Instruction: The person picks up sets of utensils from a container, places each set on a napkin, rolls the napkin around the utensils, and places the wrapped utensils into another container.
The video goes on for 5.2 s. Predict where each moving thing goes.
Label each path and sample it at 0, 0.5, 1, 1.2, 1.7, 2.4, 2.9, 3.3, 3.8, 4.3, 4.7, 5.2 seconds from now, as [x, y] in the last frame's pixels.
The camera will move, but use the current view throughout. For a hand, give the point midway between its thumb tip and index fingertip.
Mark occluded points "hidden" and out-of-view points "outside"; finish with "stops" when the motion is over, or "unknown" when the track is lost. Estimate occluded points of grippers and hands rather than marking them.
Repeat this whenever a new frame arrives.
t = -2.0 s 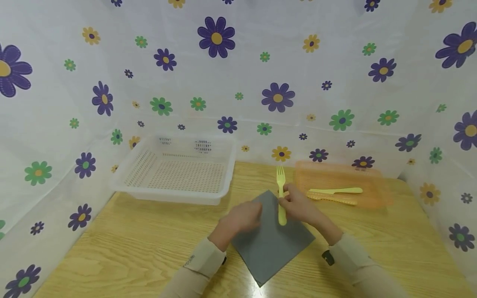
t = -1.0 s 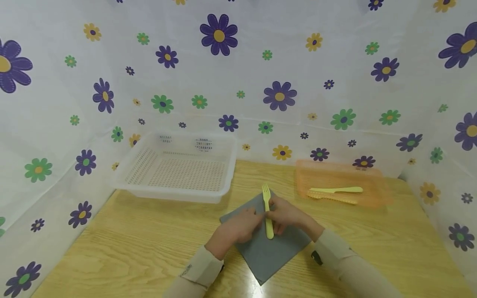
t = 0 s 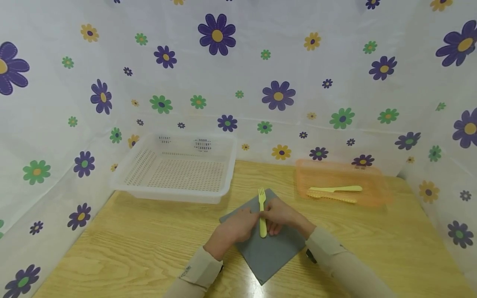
right hand: [253, 216] [254, 216] [255, 217] [255, 216] [254, 216] [254, 215] [257, 214] [265, 216] [265, 222] [266, 226] [268, 228] [275, 219]

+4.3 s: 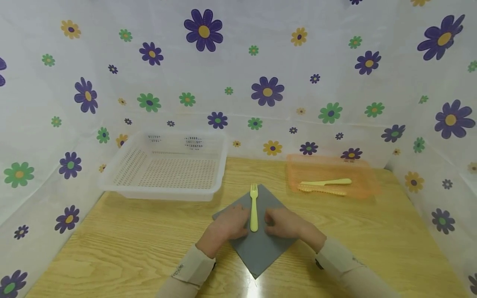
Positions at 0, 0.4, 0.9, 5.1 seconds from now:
left hand: [239, 218] [239, 218] [241, 217] [281, 178]
right hand: [258, 221] [260, 224] [267, 214] unknown

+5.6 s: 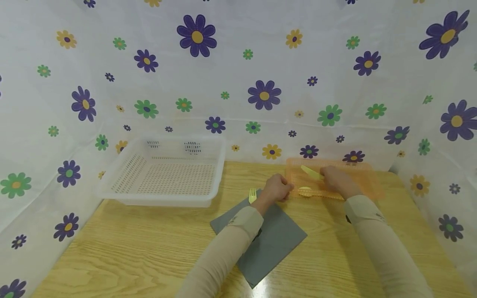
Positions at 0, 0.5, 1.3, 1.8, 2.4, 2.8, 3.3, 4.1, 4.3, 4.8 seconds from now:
yellow plastic knife: hidden [321, 169] [311, 159] [300, 162] [283, 178] [275, 195] [274, 206] [270, 208] [269, 209] [266, 210]
left hand: [281, 185] [279, 187] [271, 182] [268, 186] [263, 195] [255, 209] [253, 220] [250, 225] stops

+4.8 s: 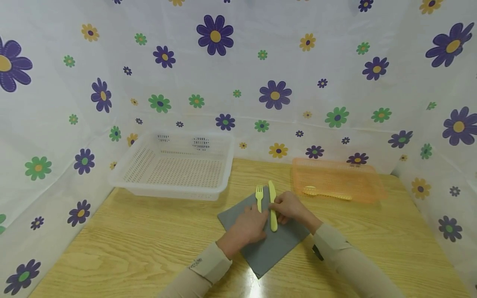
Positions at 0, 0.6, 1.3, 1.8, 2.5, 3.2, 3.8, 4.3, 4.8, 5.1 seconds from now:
yellow plastic knife: [273, 206] [270, 209] [266, 210] [266, 209] stops

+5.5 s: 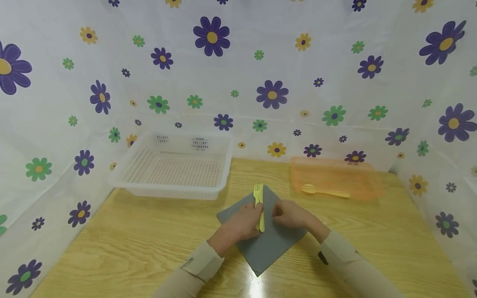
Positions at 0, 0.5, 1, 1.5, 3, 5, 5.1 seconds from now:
yellow plastic spoon: [326, 192] [326, 192] [326, 192] [326, 192] [326, 192] hidden [325, 176]
left hand: [252, 218] [247, 221] [247, 222] [248, 218] [280, 175] [282, 184] [282, 184]
right hand: [265, 213] [267, 217] [267, 218] [277, 206] [313, 181] unknown

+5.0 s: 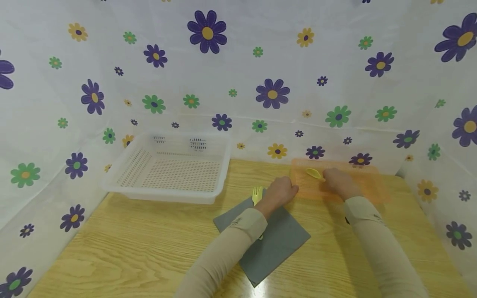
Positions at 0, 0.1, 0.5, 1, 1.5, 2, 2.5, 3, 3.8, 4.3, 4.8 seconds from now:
yellow plastic spoon: hidden [328, 179] [327, 176] [326, 168] [313, 168] [300, 179] [286, 195] [284, 202] [280, 207] [277, 210] [271, 212]
left hand: [282, 188] [282, 188] [282, 188] [279, 186] [268, 184] [260, 190] [253, 203] [252, 210] [246, 213] [247, 218] [248, 219]

